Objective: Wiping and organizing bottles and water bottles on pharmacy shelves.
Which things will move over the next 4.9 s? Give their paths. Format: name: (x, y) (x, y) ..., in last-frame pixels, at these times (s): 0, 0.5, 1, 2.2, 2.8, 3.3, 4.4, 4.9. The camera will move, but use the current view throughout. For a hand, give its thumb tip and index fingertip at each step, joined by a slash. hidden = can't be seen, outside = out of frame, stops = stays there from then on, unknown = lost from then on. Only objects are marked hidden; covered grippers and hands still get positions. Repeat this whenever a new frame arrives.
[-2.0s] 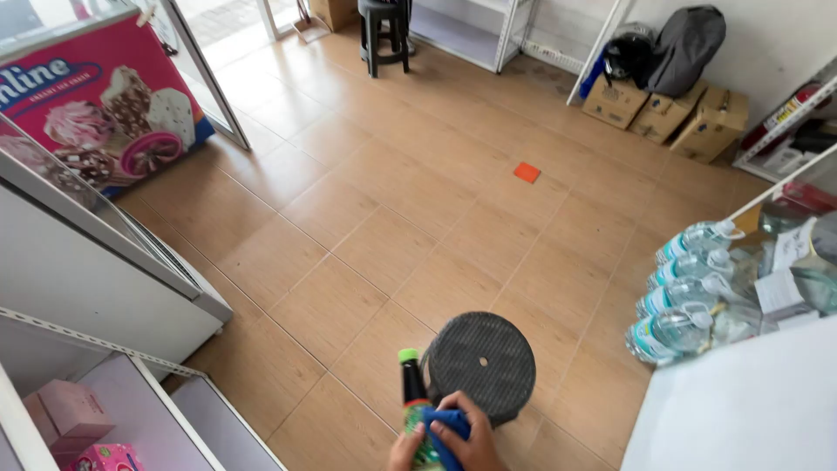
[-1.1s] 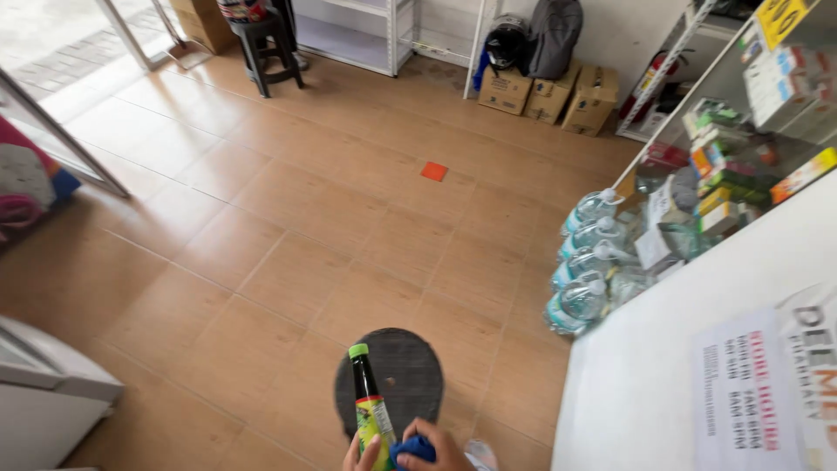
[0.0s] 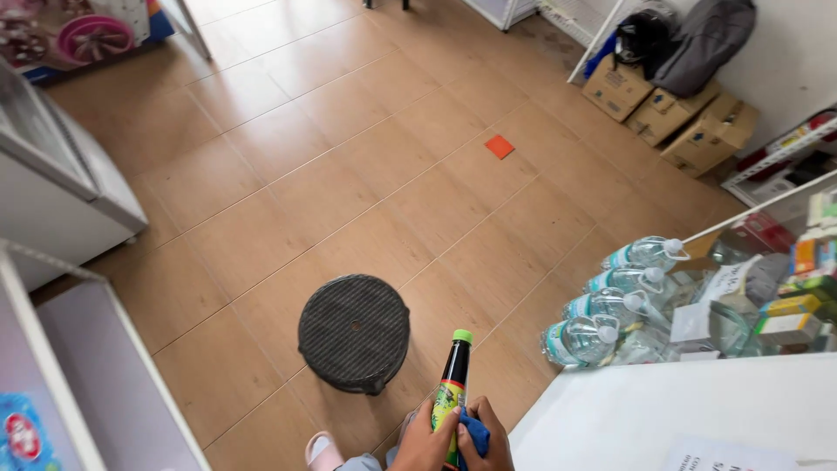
blue cleaning cloth: (473, 434) outside outside outside outside (552, 345) (546, 340) (529, 360)
dark bottle with green cap: (450, 399) (374, 450) (359, 416) outside (408, 446) (511, 313) (515, 289) (496, 311)
left hand: (454, 410)/(441, 406) (376, 469)/(354, 454) (359, 459)/(343, 426) outside/(361, 453) (405, 450)/(420, 426) (519, 324)/(499, 311) unknown
right hand: (463, 424)/(469, 420) outside (367, 470)/(365, 462) outside (425, 454)/(439, 447) (542, 327)/(545, 322) (535, 297)/(502, 288) (515, 310)/(492, 309)

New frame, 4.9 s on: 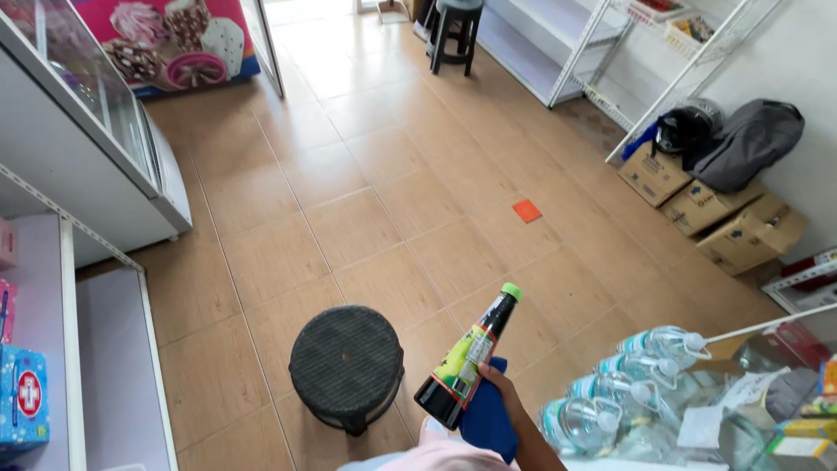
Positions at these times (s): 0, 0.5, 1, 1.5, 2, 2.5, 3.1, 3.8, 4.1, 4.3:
blue cleaning cloth: (488, 416) (440, 445) (475, 416) (548, 331) (585, 373) (606, 368) (568, 393) (544, 365) (467, 432) (456, 402)
dark bottle with green cap: (466, 360) (432, 383) (448, 376) (503, 373) (537, 408) (528, 417) (526, 401) (494, 416) (425, 372) (419, 427)
right hand: (483, 362)/(463, 357) (439, 393)/(425, 384) (454, 392)/(467, 392) (527, 325)/(553, 308) (566, 370)/(581, 356) (588, 355)/(601, 345) (553, 389)/(564, 371) (529, 342)/(537, 342) (454, 409)/(466, 401) (441, 378)/(450, 378)

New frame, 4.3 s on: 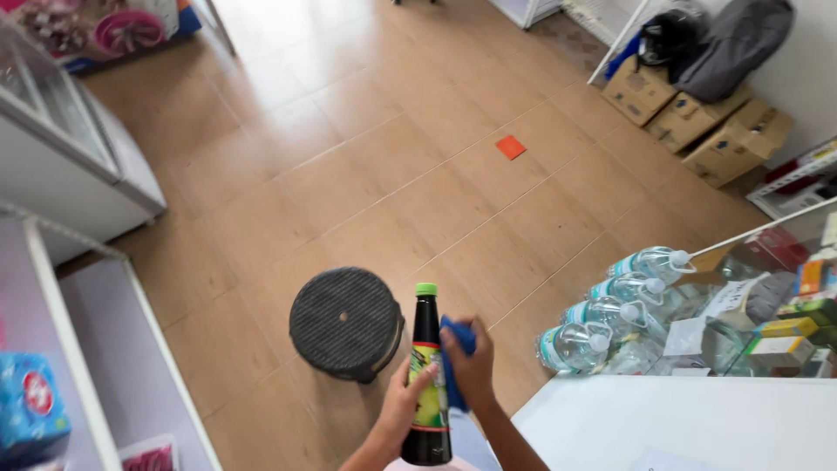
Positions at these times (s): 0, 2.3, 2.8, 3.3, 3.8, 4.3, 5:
blue cleaning cloth: (456, 356) hidden hidden hidden hidden (331, 413) (306, 345)
dark bottle with green cap: hidden hidden hidden hidden outside (353, 402) (338, 319)

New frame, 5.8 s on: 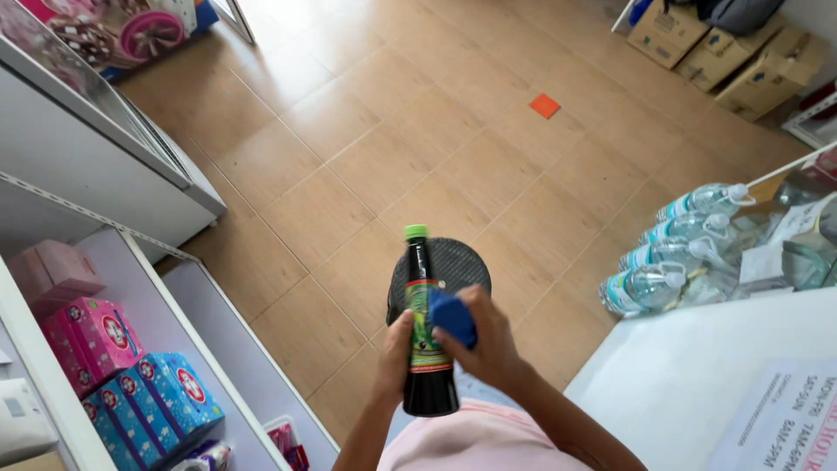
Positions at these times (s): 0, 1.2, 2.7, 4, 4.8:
blue cleaning cloth: (451, 318) (595, 258) (441, 343) (586, 313) (788, 273)
dark bottle with green cap: (425, 327) (532, 311) (425, 353) (518, 344) (463, 387)
left hand: (403, 315)/(425, 315) (544, 268)/(564, 280) (405, 329)/(430, 344) (540, 318)/(552, 328) (481, 391)/(506, 386)
right hand: (435, 332)/(453, 307) (585, 263)/(598, 246) (428, 350)/(447, 332) (573, 315)/(590, 299) (759, 295)/outside

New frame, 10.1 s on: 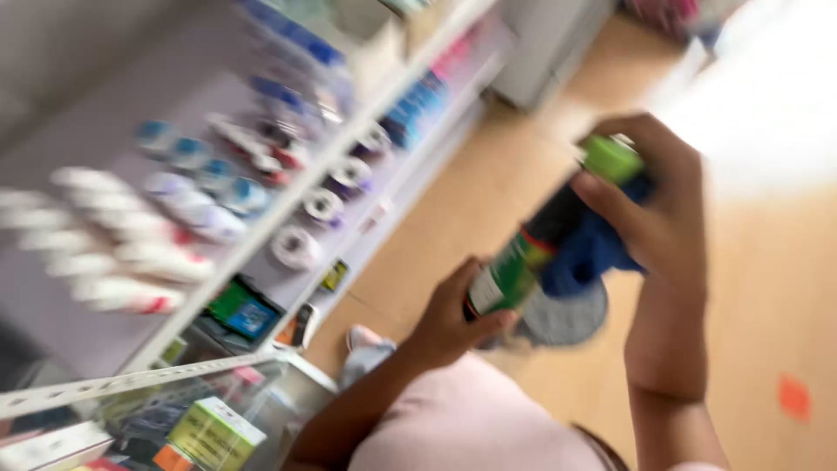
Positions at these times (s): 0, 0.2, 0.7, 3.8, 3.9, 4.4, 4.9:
blue cleaning cloth: (591, 249) (619, 319) (703, 403) (775, 440) (748, 433) (697, 440) outside
dark bottle with green cap: (536, 246) (564, 319) (618, 364) (724, 401) (695, 391) (648, 412) (664, 414)
left hand: (518, 324)/(508, 272) (574, 344)/(575, 325) (640, 381)/(637, 386) (738, 421)/(730, 409) (713, 402)/(706, 393) (659, 405)/(649, 397) (691, 426)/(679, 425)
right hand: (579, 188)/(595, 166) (629, 269)/(622, 259) (748, 400)/(715, 384) (780, 426)/(762, 411) (753, 419)/(732, 405) (693, 432)/(668, 420) (717, 451)/(694, 441)

